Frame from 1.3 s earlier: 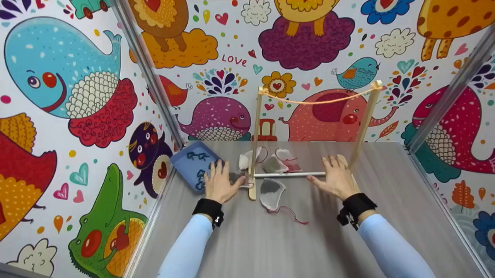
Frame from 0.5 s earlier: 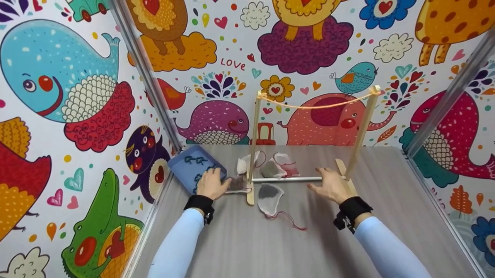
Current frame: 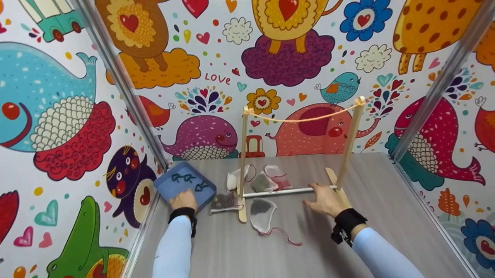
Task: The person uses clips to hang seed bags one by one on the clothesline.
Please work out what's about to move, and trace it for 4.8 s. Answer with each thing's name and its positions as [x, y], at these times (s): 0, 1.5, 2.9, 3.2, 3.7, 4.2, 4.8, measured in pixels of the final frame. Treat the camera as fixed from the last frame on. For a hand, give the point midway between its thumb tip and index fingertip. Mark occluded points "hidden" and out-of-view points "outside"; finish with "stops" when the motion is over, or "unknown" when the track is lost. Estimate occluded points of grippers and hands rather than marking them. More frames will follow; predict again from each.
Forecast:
mesh bag of brown seeds: [224, 202] [224, 202] [236, 203] [218, 205] [241, 201] [257, 154] [257, 135]
dark green clip: hidden [234, 179] [282, 201] [284, 204] [287, 197] [284, 166] [276, 112]
right hand: [306, 197] [284, 197] [288, 207] [290, 210] [294, 201] [294, 171] [287, 119]

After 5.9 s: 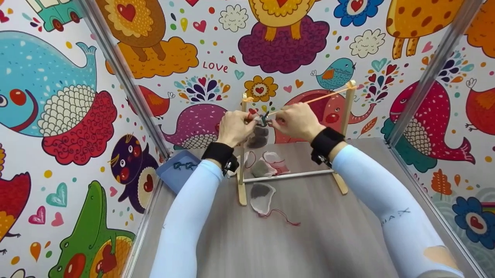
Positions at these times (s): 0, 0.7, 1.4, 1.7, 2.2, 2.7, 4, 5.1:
dark green clip: hidden hidden hidden [189, 183] hidden hidden [258, 172] [280, 177]
left hand: [257, 122] [200, 152] [198, 183] [201, 187] [193, 194] [195, 191] [256, 171] [268, 206]
right hand: [277, 125] [300, 150] [306, 172] [310, 176] [304, 180] [305, 180] [271, 174] [287, 183]

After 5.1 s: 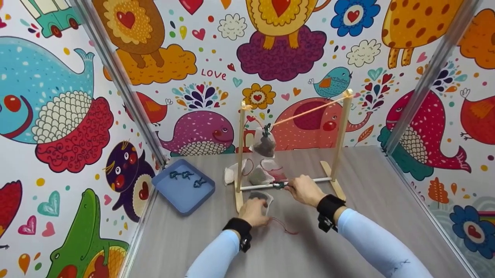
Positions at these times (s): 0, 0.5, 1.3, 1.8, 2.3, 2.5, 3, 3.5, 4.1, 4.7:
mesh bag of dark seeds: [261, 202] [266, 206] [290, 140] [280, 142] [281, 142] [279, 144] [280, 145] [283, 141] stops
dark green clip: [278, 185] [287, 187] [292, 180] [298, 135] [288, 124] [284, 127] stops
left hand: [266, 214] [266, 207] [288, 128] [277, 126] [278, 129] [277, 130] [280, 133] [262, 129] [192, 154] [194, 193]
right hand: [285, 191] [295, 192] [303, 186] [309, 144] [298, 126] [295, 129] [291, 134] [300, 142] [304, 154] [306, 174]

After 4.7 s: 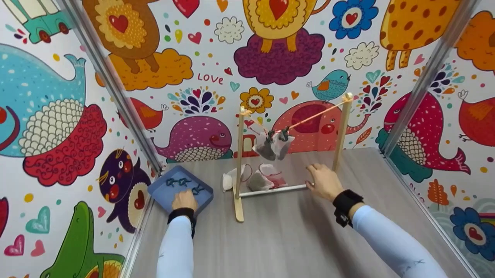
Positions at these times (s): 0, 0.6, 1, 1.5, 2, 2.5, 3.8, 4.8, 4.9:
dark green clip: [197, 189] [197, 189] [199, 189] [196, 195] [192, 200] [217, 183] [292, 189] [306, 193] [307, 193]
left hand: [192, 200] [196, 202] [205, 190] [191, 209] [191, 207] [215, 186] [228, 182] [238, 193] unknown
right hand: [307, 179] [308, 189] [308, 192] [307, 195] [305, 195] [289, 195] [296, 196] [313, 199] [314, 200]

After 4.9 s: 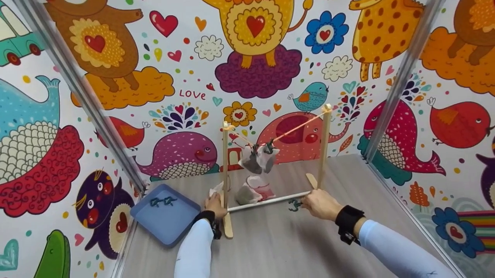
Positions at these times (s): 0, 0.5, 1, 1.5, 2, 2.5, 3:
mesh bag of pale seeds: [218, 190] [209, 177] [223, 168] [241, 158] stops
dark green clip: [295, 205] [280, 196] [260, 146] [257, 140] [255, 138] [248, 143] [248, 148]
right hand: [302, 210] [287, 202] [270, 153] [264, 146] [263, 142] [256, 150] [274, 171]

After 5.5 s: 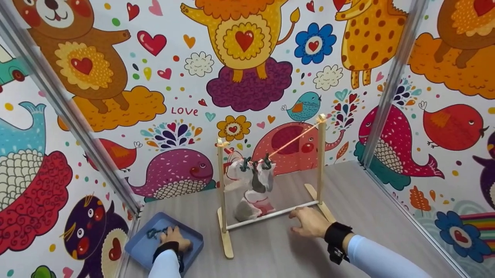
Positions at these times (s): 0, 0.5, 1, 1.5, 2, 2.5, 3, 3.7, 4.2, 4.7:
mesh bag of green seeds: [246, 211] [246, 211] [246, 211] [245, 211] [245, 211] [244, 211] [246, 207] [259, 223] [291, 186] [277, 164]
dark green clip: [164, 233] [184, 250] [201, 231] [266, 221] [276, 219] [284, 224] [285, 226] [291, 227] [290, 218] [286, 186]
left hand: [182, 240] [181, 252] [201, 233] [261, 220] [261, 217] [263, 230] [248, 216] [258, 217] [287, 177] [272, 152]
right hand: [291, 226] [283, 232] [278, 232] [266, 228] [280, 225] [291, 231] [292, 232] [299, 233] [297, 223] [295, 190]

